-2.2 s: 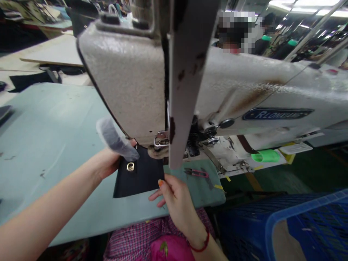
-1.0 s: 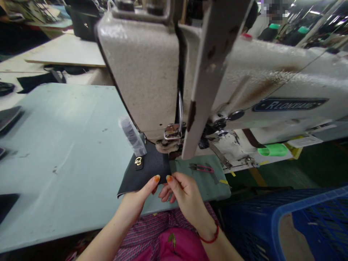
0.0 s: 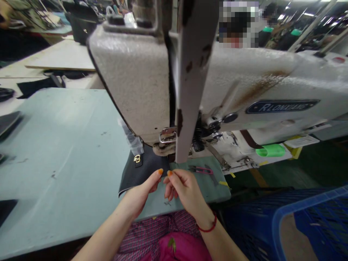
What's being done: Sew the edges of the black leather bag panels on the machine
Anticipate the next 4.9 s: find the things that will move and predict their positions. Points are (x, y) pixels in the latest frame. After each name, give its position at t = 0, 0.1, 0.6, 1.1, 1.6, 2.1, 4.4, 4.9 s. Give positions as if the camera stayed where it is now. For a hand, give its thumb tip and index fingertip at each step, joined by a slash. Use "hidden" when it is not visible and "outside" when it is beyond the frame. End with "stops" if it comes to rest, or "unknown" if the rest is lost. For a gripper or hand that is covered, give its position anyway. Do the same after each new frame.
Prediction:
black leather bag panel with wrapped handle: (144, 164) (143, 162) (135, 153) (126, 163) (126, 169) (129, 170) (117, 184) (112, 171)
left hand: (159, 171)/(157, 184) (159, 167)/(156, 181) (158, 154)/(149, 167) (159, 155)/(161, 166) (148, 205)/(147, 200) (139, 179)/(147, 150) (148, 162)/(137, 157) unknown
right hand: (169, 171)/(165, 184) (170, 172)/(164, 184) (166, 183)/(162, 194) (165, 184)/(163, 197) (174, 164)/(167, 172) (157, 160)/(164, 176) (168, 171)/(171, 190) (164, 158)/(166, 178)

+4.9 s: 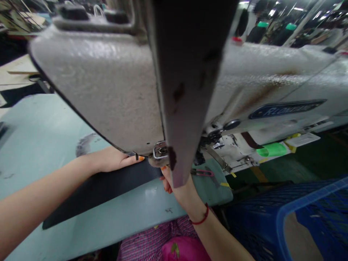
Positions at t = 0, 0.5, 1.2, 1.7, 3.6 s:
black leather bag panel with wrapped handle: (106, 185) (122, 169) (99, 180) (98, 178) (124, 234)
right hand: (162, 165)/(166, 186) (160, 160)/(157, 176) (169, 175)/(162, 185) (168, 182)/(161, 194) (153, 169)/(157, 186)

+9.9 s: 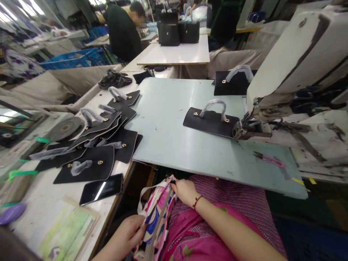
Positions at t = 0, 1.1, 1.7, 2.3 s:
colorful patterned zip handbag: (157, 217) (163, 216) (156, 218) (179, 247)
left hand: (147, 222)/(142, 235) (153, 217)/(152, 227) (137, 212)/(139, 219) (141, 233)/(145, 239)
right hand: (172, 185)/(176, 188) (171, 238)/(165, 214) (177, 234)/(181, 235) outside

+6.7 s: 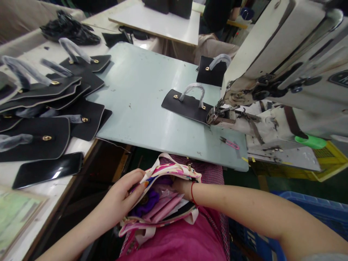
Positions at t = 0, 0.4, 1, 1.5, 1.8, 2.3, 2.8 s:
colorful patterned zip handbag: (162, 197) (163, 198) (158, 199) (160, 193) (162, 195) (161, 197) (158, 188)
bunch of keys with nail clipper: hidden hidden hidden (240, 192) (159, 226) hidden hidden
left hand: (148, 184)/(148, 188) (147, 183)/(144, 192) (148, 190)/(151, 179) (146, 183)/(145, 185) (149, 181)/(151, 177) (144, 194)/(150, 193) (160, 235)/(151, 217)

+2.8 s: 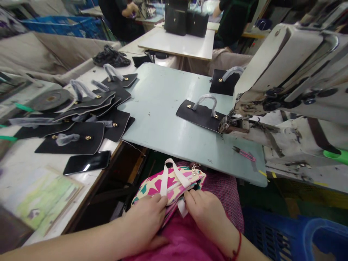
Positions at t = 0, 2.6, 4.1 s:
colorful patterned zip handbag: (169, 190) (126, 161) (161, 189)
bunch of keys with nail clipper: hidden (173, 188) (232, 190)
left hand: (168, 236)/(160, 217) (135, 165)/(134, 166) (221, 197)/(219, 202)
right hand: (191, 199)/(186, 201) (170, 188)/(169, 184) (246, 185)/(236, 178)

